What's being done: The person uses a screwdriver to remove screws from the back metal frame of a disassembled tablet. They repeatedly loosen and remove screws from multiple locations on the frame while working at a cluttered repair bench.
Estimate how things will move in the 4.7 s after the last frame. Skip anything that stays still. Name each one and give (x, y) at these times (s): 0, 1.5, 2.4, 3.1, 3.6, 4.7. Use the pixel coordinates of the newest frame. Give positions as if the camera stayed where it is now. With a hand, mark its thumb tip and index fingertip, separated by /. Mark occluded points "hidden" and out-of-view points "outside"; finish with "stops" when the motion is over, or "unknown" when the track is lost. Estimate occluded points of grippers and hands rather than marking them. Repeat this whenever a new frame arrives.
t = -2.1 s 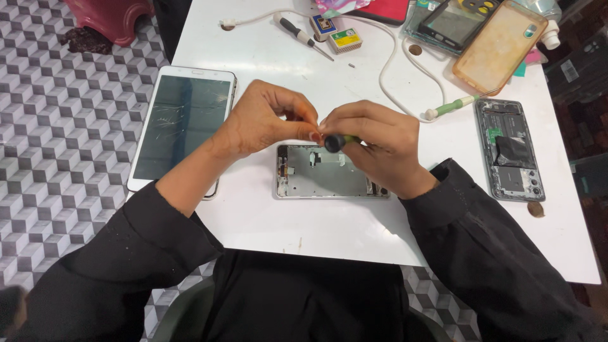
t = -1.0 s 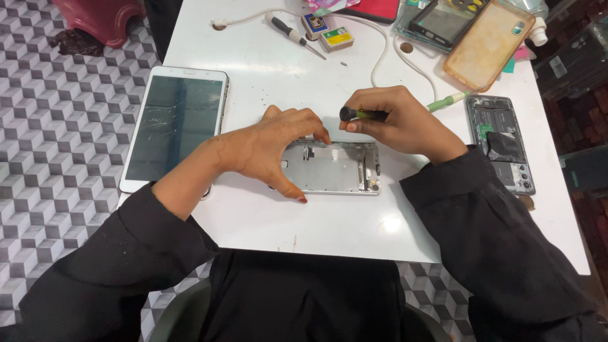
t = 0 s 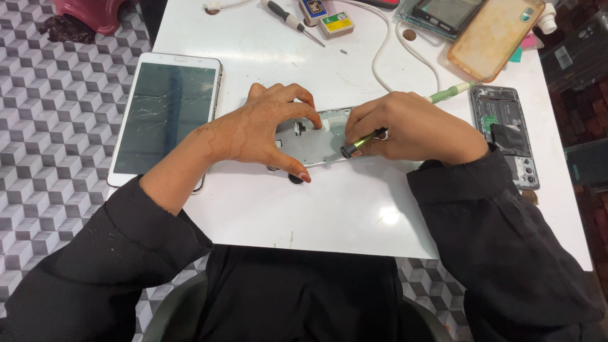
black and green precision screwdriver: (367, 140) (368, 129) (366, 133) (358, 148) (394, 169) (380, 173)
silver metal device frame: (319, 139) (322, 152) (325, 151) stops
left hand: (304, 188)/(317, 135) (295, 197)/(319, 159) (297, 197)/(321, 159) (298, 198)/(321, 160) (303, 196)/(323, 148) (240, 87)/(260, 81)
right hand: (362, 154)/(350, 143) (372, 125)/(389, 89) (368, 127)/(379, 89) (363, 153)/(380, 123) (374, 181)/(414, 153) (370, 187)/(391, 165)

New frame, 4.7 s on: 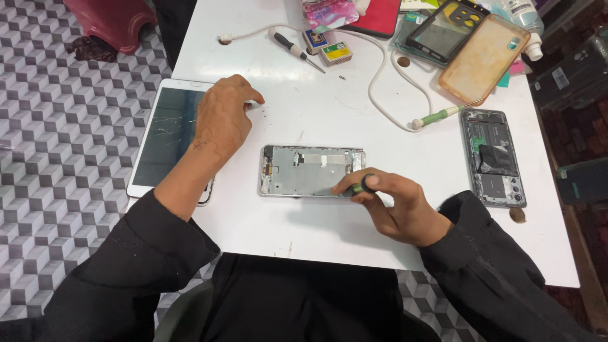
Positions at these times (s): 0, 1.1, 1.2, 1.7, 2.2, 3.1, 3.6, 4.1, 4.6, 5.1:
black and green precision screwdriver: (359, 187) (363, 185) (359, 186) (356, 183) (356, 176) (355, 170) (356, 175) (347, 176) (345, 175) (330, 194)
left hand: (241, 108)/(259, 103) (246, 115)/(258, 108) (248, 115)/(261, 103) (301, 161)/(305, 161) (303, 182)/(303, 188) (303, 186)/(302, 190) (298, 211)/(298, 180) (291, 224)/(300, 182) stops
right hand: (353, 200)/(364, 180) (349, 203)/(378, 175) (354, 202)/(376, 177) (347, 197)/(375, 174) (346, 188)/(378, 160) (343, 188)/(378, 155) (346, 184)/(389, 166) (340, 183)/(379, 169) (340, 182)/(376, 168) (324, 203)/(342, 189)

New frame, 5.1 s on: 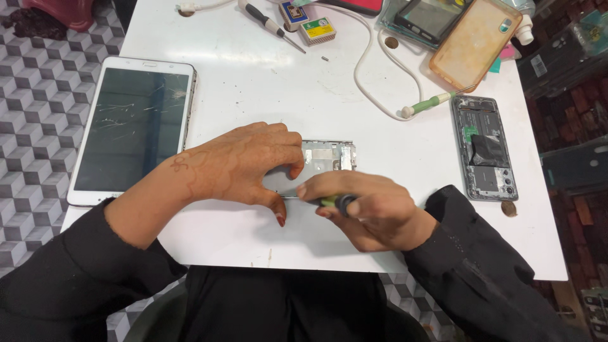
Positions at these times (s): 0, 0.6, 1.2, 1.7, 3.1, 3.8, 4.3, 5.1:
black and green precision screwdriver: (330, 201) (310, 168) (323, 181) (327, 192) (312, 166) (317, 180) (315, 168) (345, 124)
left hand: (281, 228)/(289, 181) (277, 227)/(288, 182) (278, 227)/(293, 194) (278, 228)/(293, 196) (293, 204)/(293, 192) (268, 207)/(284, 151) (272, 200)/(279, 147) (235, 103)/(233, 102)
right hand: (321, 210)/(346, 198) (318, 182)/(325, 149) (318, 192)/(348, 161) (324, 221)/(357, 176) (315, 186)/(332, 153) (317, 201)/(337, 160) (317, 180)/(336, 145) (340, 131)/(359, 106)

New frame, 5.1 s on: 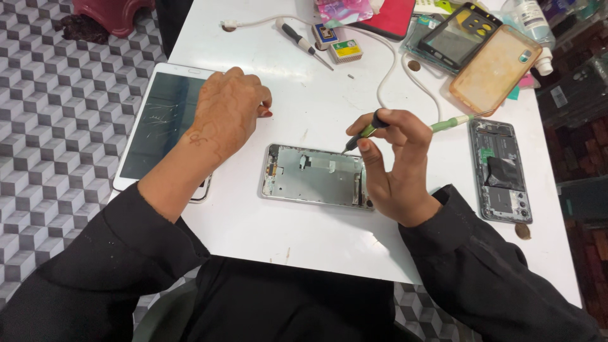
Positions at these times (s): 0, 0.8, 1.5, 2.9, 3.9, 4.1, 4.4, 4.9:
black and green precision screwdriver: (366, 131) (346, 141) (354, 135) (344, 164) (365, 125) (354, 134) (356, 128) (353, 129)
left hand: (264, 109)/(262, 109) (252, 126)/(270, 110) (308, 149)/(298, 143) (303, 151)/(306, 152) (324, 190)/(327, 135) (322, 201)/(322, 151) (323, 198)/(324, 151) (323, 163)/(319, 148)
right hand: (361, 138)/(381, 115) (341, 156)/(356, 122) (344, 150)/(356, 123) (318, 149)/(316, 137) (368, 126)/(352, 108) (355, 132)/(347, 117) (339, 135)/(344, 119) (335, 138)/(343, 122)

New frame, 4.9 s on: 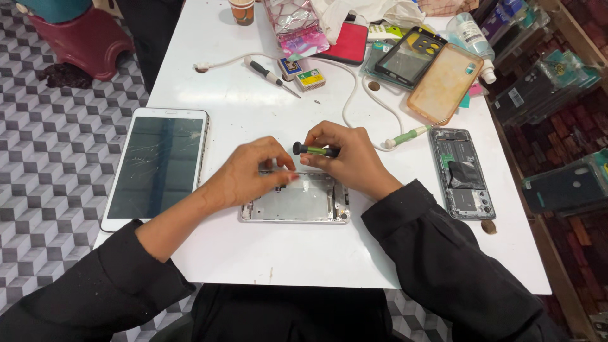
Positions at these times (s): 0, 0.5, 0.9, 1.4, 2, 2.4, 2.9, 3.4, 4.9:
black and green precision screwdriver: (317, 150) (318, 148) (325, 137) (321, 143) (330, 130) (318, 139) (318, 141) (322, 149) (290, 209)
left hand: (295, 184)/(291, 170) (288, 158)/(280, 159) (288, 159)/(280, 161) (289, 159)/(284, 160) (289, 160)/(284, 161) (288, 161)/(281, 161) (288, 161)/(282, 161) (276, 234)/(296, 172) (265, 245)/(300, 167)
right hand: (302, 160)/(308, 145) (304, 157)/(308, 144) (312, 139)/(315, 133) (306, 147)/(312, 138) (314, 137)/(316, 133) (305, 145)/(305, 139) (306, 151)/(305, 146) (313, 158)/(310, 152) (291, 222)/(279, 214)

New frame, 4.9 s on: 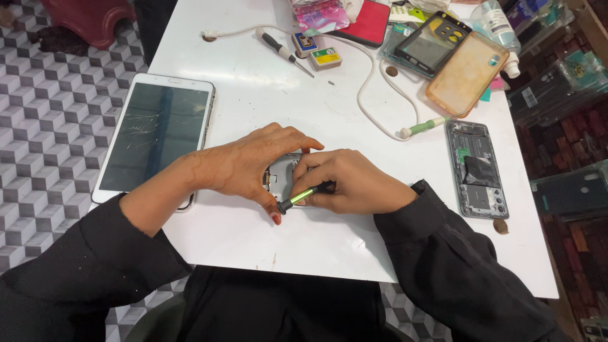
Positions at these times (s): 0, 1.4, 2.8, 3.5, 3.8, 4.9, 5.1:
black and green precision screwdriver: (305, 195) (304, 180) (306, 188) (304, 180) (305, 179) (294, 183) (296, 180)
right hand: (305, 208)/(293, 199) (295, 198)/(296, 187) (302, 205)/(296, 196) (300, 194)/(296, 184) (304, 194)/(299, 183) (304, 194)/(291, 182) (304, 193)/(291, 182)

